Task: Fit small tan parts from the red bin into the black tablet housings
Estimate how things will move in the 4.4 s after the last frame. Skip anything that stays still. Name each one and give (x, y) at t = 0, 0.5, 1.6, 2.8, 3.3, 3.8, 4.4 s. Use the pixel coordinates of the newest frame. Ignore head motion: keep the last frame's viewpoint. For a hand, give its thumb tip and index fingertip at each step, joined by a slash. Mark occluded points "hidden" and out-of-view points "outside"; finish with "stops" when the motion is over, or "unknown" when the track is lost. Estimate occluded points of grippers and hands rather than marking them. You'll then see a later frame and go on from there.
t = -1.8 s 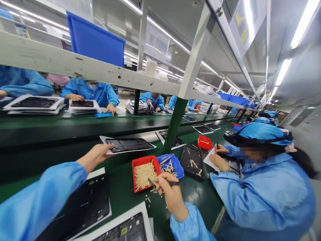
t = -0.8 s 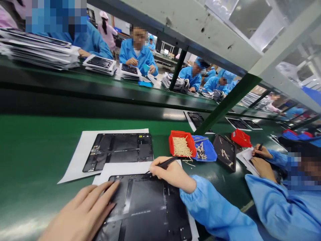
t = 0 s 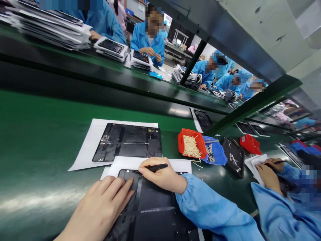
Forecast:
black tweezers: (153, 167) (153, 169) (162, 168) (160, 165) (159, 167) stops
left hand: (128, 192)/(133, 183) (130, 191)/(135, 175) (130, 193)/(136, 178) (132, 192)/(140, 174) (132, 191)/(143, 174) stops
right hand: (138, 169)/(136, 173) (138, 169)/(135, 173) (147, 167)/(147, 174) (147, 165)/(145, 169) (147, 167)/(144, 171) stops

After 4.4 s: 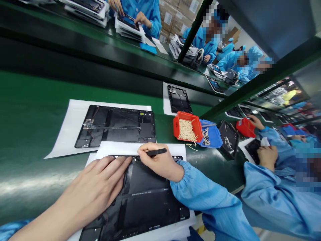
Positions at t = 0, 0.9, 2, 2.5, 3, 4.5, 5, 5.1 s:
black tweezers: (152, 153) (155, 151) (151, 162) (152, 161) (161, 156) (151, 162) (148, 158) (150, 157)
left hand: (122, 174)/(134, 158) (124, 175)/(136, 157) (123, 173)/(136, 158) (123, 171)/(135, 157) (123, 170)/(133, 159) (121, 161)/(126, 153) (122, 157)/(126, 157) (120, 157)/(126, 158)
right hand: (139, 152)/(137, 157) (141, 152)/(138, 155) (139, 157)/(136, 162) (139, 157)/(137, 162) (143, 155)/(145, 160) (134, 162)/(134, 164) (134, 156)/(133, 161) (134, 156)/(134, 161)

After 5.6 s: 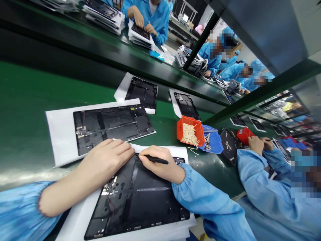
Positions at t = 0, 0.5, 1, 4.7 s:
black tweezers: (153, 159) (154, 159) (153, 159) (204, 141)
right hand: (140, 157)/(138, 160) (138, 157)/(138, 160) (139, 157)/(138, 160) (206, 139)/(202, 137)

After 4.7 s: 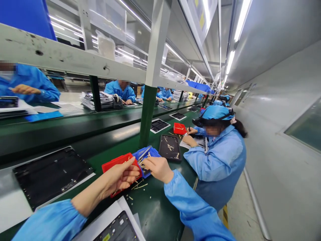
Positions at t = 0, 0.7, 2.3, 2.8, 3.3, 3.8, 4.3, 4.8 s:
black tweezers: (145, 167) (137, 177) (139, 167) (141, 167) (135, 181) (156, 161) (131, 179) (91, 224)
small tan strip: hidden (129, 166) (128, 169) (127, 169) (130, 173) (127, 176) (122, 179) outside
right hand: (146, 164)/(142, 165) (132, 171)/(129, 171) (132, 168)/(131, 170) (132, 169)/(130, 173) (132, 174)/(128, 176) (146, 157)/(145, 160) (124, 174)/(118, 176) outside

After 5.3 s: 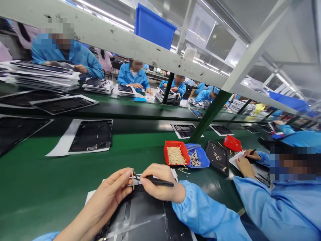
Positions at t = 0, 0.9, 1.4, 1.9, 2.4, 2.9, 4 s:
black tweezers: (157, 181) (188, 151) (161, 177) (165, 169) (160, 174) (144, 180) (142, 186)
small black flexible part: (136, 177) (139, 175) (141, 176) (144, 175) (136, 181) hidden hidden
left hand: (134, 174)/(132, 171) (136, 171)/(135, 169) (140, 173)/(138, 172) (139, 175)/(140, 171) (132, 182)/(133, 179) (117, 206)/(124, 198) (117, 204)/(126, 195)
right hand: (140, 180)/(139, 182) (179, 148)/(179, 153) (145, 175)/(145, 177) (148, 167)/(147, 170) (142, 176)/(142, 177) (129, 189)/(130, 191) (127, 191)/(128, 194)

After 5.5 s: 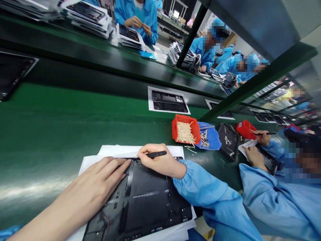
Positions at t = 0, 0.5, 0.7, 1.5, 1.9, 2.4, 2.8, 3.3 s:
black tweezers: (153, 155) (152, 156) (152, 158) (152, 162) (156, 158) (160, 154) (158, 157) (156, 164)
left hand: (121, 180)/(132, 164) (123, 180)/(133, 163) (123, 180)/(133, 163) (124, 178)/(135, 164) (126, 175)/(135, 164) (125, 176)/(139, 162) (125, 176)/(137, 161) (123, 174)/(136, 160)
right hand: (139, 156)/(136, 159) (139, 156)/(137, 161) (140, 157)/(138, 162) (139, 161)/(135, 164) (142, 157)/(142, 163) (144, 156)/(141, 159) (145, 157)/(141, 160) (144, 160)/(141, 164)

